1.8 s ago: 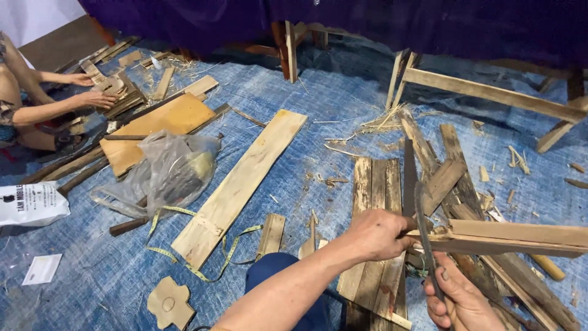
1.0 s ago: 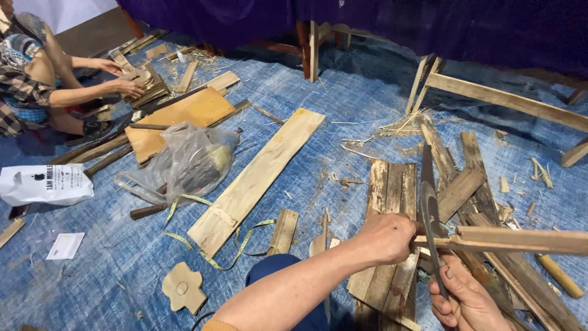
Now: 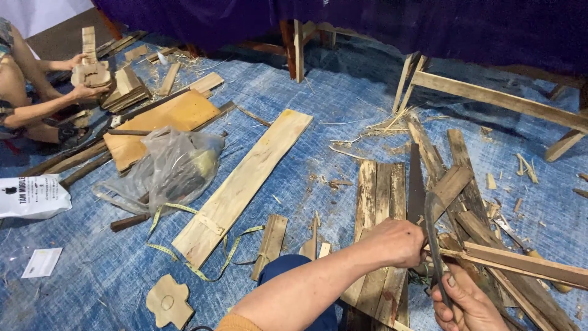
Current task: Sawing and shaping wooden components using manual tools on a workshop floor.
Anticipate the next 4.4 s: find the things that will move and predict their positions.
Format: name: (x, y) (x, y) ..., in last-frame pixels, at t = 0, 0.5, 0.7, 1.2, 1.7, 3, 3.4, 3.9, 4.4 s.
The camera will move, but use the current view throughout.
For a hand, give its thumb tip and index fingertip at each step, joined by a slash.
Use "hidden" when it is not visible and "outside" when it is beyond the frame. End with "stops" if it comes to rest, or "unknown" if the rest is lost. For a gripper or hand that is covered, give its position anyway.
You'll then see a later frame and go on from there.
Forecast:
left hand: (405, 251)/(401, 257) (404, 257)/(399, 260) (406, 258)/(400, 260) (407, 257)/(400, 260) (405, 256)/(401, 260) (410, 262)/(402, 263) stops

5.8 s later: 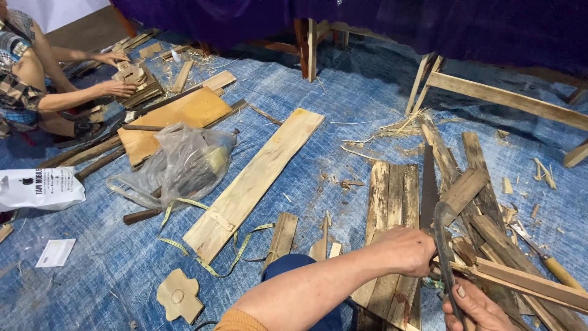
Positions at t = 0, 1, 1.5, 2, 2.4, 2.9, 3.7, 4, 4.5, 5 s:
joined wooden slat assembly: (518, 279) (520, 280) (520, 279) (521, 279) (522, 281) (522, 281) (522, 280) (522, 281) (522, 276) (522, 256)

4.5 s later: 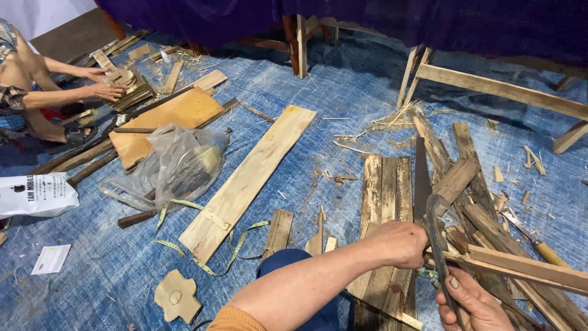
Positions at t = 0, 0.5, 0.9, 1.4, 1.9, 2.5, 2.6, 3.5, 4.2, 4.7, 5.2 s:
joined wooden slat assembly: (513, 265) (513, 245) (516, 241) (515, 239) (513, 239) (515, 244) (515, 245) (511, 245) (515, 250) (517, 246) (512, 250)
left hand: (407, 256)/(404, 261) (417, 257)/(403, 259) (419, 255)/(404, 258) (406, 256)/(404, 260) (407, 258)/(404, 261) (408, 261)/(408, 269) (411, 260)/(410, 270) (409, 259)/(407, 268) (421, 261)/(418, 274) (408, 258)/(410, 268) (412, 269)/(415, 275)
right hand: (454, 280)/(439, 267) (451, 274)/(442, 259) (451, 270)/(442, 260) (450, 269)/(442, 260) (448, 269)/(440, 261) (449, 266)/(444, 274) (450, 263)/(442, 277) (449, 265)/(440, 273) (453, 263)/(444, 281) (453, 266)/(441, 274) (451, 267)/(441, 287)

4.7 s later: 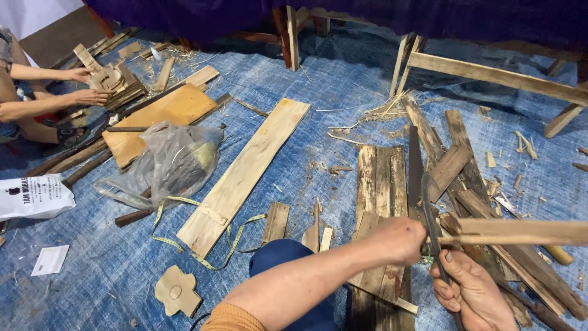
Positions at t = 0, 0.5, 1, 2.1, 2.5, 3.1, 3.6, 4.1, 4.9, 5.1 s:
curved billhook knife: (435, 246) (434, 247) (434, 248) (436, 256) (435, 254) (432, 255) (440, 252) (434, 256) (469, 259) (465, 257)
joined wooden slat assembly: (507, 232) (502, 236) (499, 226) (517, 222) (514, 222) (518, 226) (530, 237) (518, 226) (529, 217) (525, 215)
left hand: (402, 247)/(403, 256) (405, 258)/(409, 264) (401, 248)/(402, 255) (405, 253)/(407, 256) (407, 265)/(411, 265) (403, 260)/(407, 263) (404, 261)/(414, 269) (402, 260)/(408, 263) (414, 244)/(412, 246) (412, 244)/(413, 245)
right hand: (446, 254)/(435, 262) (444, 254)/(435, 274) (444, 257)/(436, 260) (445, 264)/(435, 249) (446, 262)/(438, 257) (445, 264)/(434, 253) (450, 265)/(442, 262) (445, 268)/(435, 260) (497, 273)/(455, 237) (482, 270)/(454, 233)

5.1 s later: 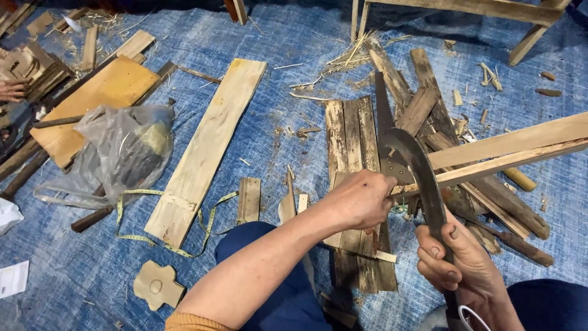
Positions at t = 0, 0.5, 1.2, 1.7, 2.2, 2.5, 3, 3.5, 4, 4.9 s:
curved billhook knife: (433, 209) (429, 210) (431, 211) (407, 217) (403, 215) (403, 214) (404, 214) (411, 212) (402, 213) (403, 215)
joined wooden slat assembly: (489, 156) (487, 154) (490, 159) (478, 166) (479, 161) (475, 160) (472, 156) (463, 157) (482, 163) (464, 160)
left hand: (381, 202)/(382, 203) (384, 205)/(383, 209) (387, 208)/(395, 205) (372, 206)/(376, 217) (365, 210)/(368, 213) (366, 212)/(369, 218) (373, 221)/(378, 223) (368, 219)/(380, 218) (367, 206)/(375, 210) (366, 218)/(374, 222)
right hand: (449, 221)/(421, 186) (448, 217)/(422, 187) (450, 211)/(423, 191) (419, 241)/(438, 193) (415, 240)/(429, 190) (412, 240)/(425, 192) (410, 237)/(421, 195) (418, 235)/(424, 198) (415, 239)/(422, 196) (411, 240)/(424, 198)

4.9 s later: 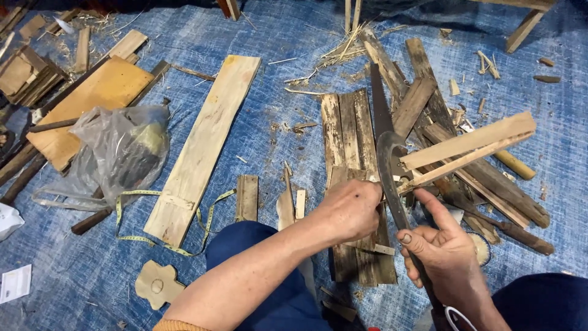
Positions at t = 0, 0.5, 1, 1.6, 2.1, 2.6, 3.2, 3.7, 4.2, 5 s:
curved billhook knife: (396, 209) (412, 198) (436, 216) (430, 213) (434, 212) (429, 213) (425, 209) (400, 218) stops
joined wooden slat assembly: (455, 153) (460, 161) (472, 158) (482, 158) (494, 170) (490, 166) (485, 165) (468, 162) (460, 164) (452, 161)
left hand: (359, 213)/(367, 217) (353, 204)/(371, 203) (361, 206)/(381, 192) (370, 210)/(390, 193) (371, 207)/(397, 191) (374, 210)/(392, 199) (380, 216)/(398, 197) (361, 211)/(363, 218) (363, 216)/(364, 220) (366, 225)/(371, 226)
right hand: (404, 234)/(416, 191) (427, 225)/(413, 194) (459, 226)/(419, 196) (438, 229)/(417, 190) (449, 223)/(418, 203) (447, 226)/(415, 195) (442, 218)/(417, 205) (405, 243)/(440, 195) (403, 241)/(430, 196) (402, 242)/(424, 200)

